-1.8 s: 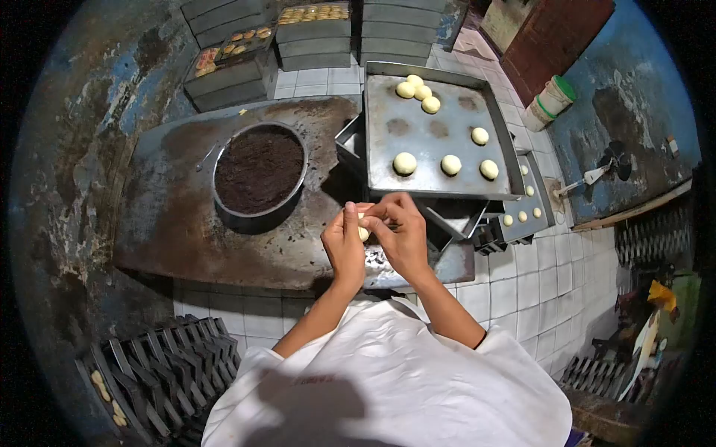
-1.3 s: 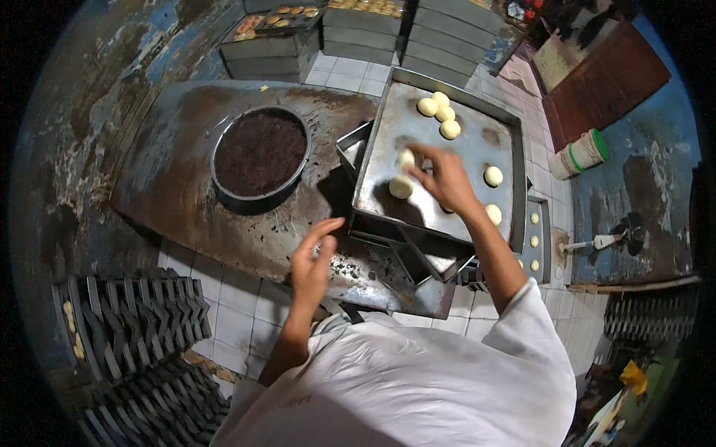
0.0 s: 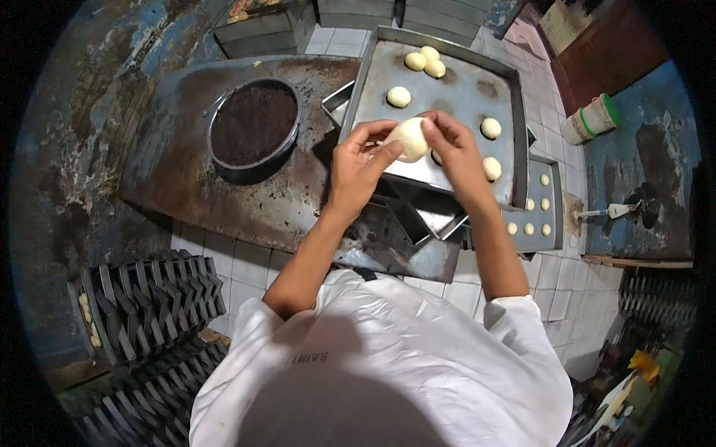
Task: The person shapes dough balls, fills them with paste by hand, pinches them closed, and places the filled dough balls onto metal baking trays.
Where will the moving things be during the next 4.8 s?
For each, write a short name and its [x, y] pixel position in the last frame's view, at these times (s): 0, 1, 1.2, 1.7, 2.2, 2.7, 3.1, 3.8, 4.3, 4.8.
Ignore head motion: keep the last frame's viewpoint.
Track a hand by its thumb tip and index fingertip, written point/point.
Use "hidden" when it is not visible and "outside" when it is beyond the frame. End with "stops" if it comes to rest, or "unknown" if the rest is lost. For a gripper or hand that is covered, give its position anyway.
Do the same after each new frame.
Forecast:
pale dough ball: [409, 140] [228, 207] [218, 207] [219, 199] [294, 195] [341, 226] [331, 221] [271, 211] [230, 223] [213, 222]
metal spoon: [386, 246] [311, 195] [287, 184] [234, 159] [328, 227] hidden hidden hidden hidden [387, 245]
left hand: [397, 145]/[391, 127] [201, 195]/[213, 192] [194, 193]/[202, 191] [195, 188]/[201, 186] [262, 181]/[275, 176] [318, 208]/[337, 207] [328, 237]/[323, 207] [245, 211]/[253, 189] [193, 229]/[203, 214] [182, 221]/[194, 211]
right hand: [425, 121]/[417, 125] [318, 203]/[318, 196] [247, 155]/[246, 150] [234, 160]/[241, 159] [328, 229]/[334, 232] [353, 215]/[343, 208] [347, 239]/[341, 214] [256, 235]/[256, 212] [208, 229]/[217, 212] [200, 222]/[200, 211]

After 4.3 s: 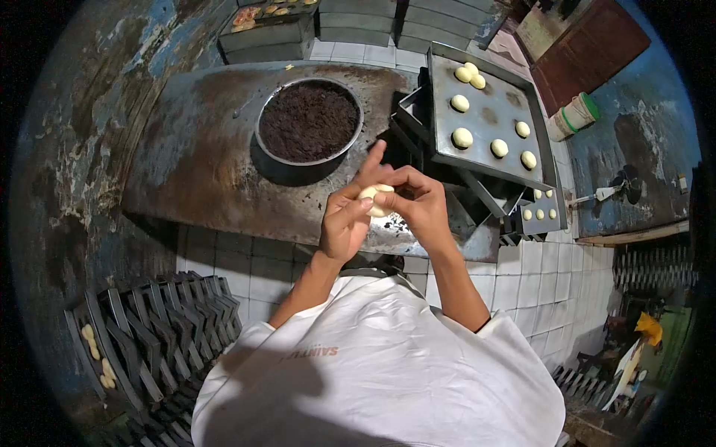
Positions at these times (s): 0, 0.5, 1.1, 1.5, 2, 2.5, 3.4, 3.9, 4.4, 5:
pale dough ball: [377, 200] [341, 203] [331, 199] [367, 191] [454, 188] [491, 113] stops
pale dough ball: [478, 82] [478, 82] [478, 82] [478, 82] [478, 82] [478, 82] [480, 81] [492, 138] [399, 198] [278, 204]
metal spoon: hidden [447, 233] [447, 233] [447, 233] [447, 233] [447, 233] [447, 233] [447, 233] [435, 225] [363, 186]
left hand: [372, 196]/[390, 178] [331, 195]/[349, 182] [316, 188]/[330, 178] [357, 170]/[369, 174] [463, 159]/[471, 169] [400, 176]/[403, 172] [391, 175]/[392, 171] [493, 131]/[490, 129] [378, 184]/[395, 179] [257, 195]/[265, 193]
right hand: [376, 200]/[382, 183] [351, 197]/[354, 183] [337, 200]/[341, 186] [371, 189]/[373, 177] [459, 176]/[452, 162] [492, 129]/[495, 108] [487, 83]/[484, 79] [509, 123]/[496, 131] [439, 220]/[440, 213] [321, 150]/[312, 143]

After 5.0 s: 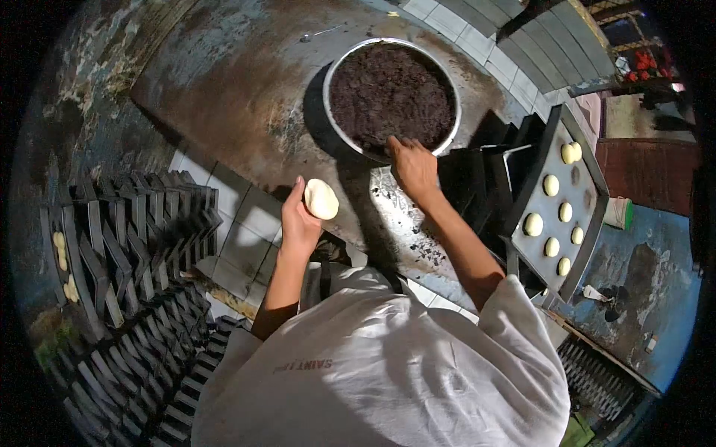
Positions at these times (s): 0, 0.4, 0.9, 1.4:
pale dough ball: [321, 199] [317, 184] [438, 231] [487, 285]
metal spoon: [416, 207] [373, 147] [425, 253] hidden
left hand: [300, 182]/[311, 179] [297, 168]/[309, 164] [425, 208]/[442, 208] [490, 271]/[500, 272]
right hand: [398, 157]/[393, 142] [392, 159]/[395, 159] [437, 264]/[437, 266] [509, 285]/[493, 269]

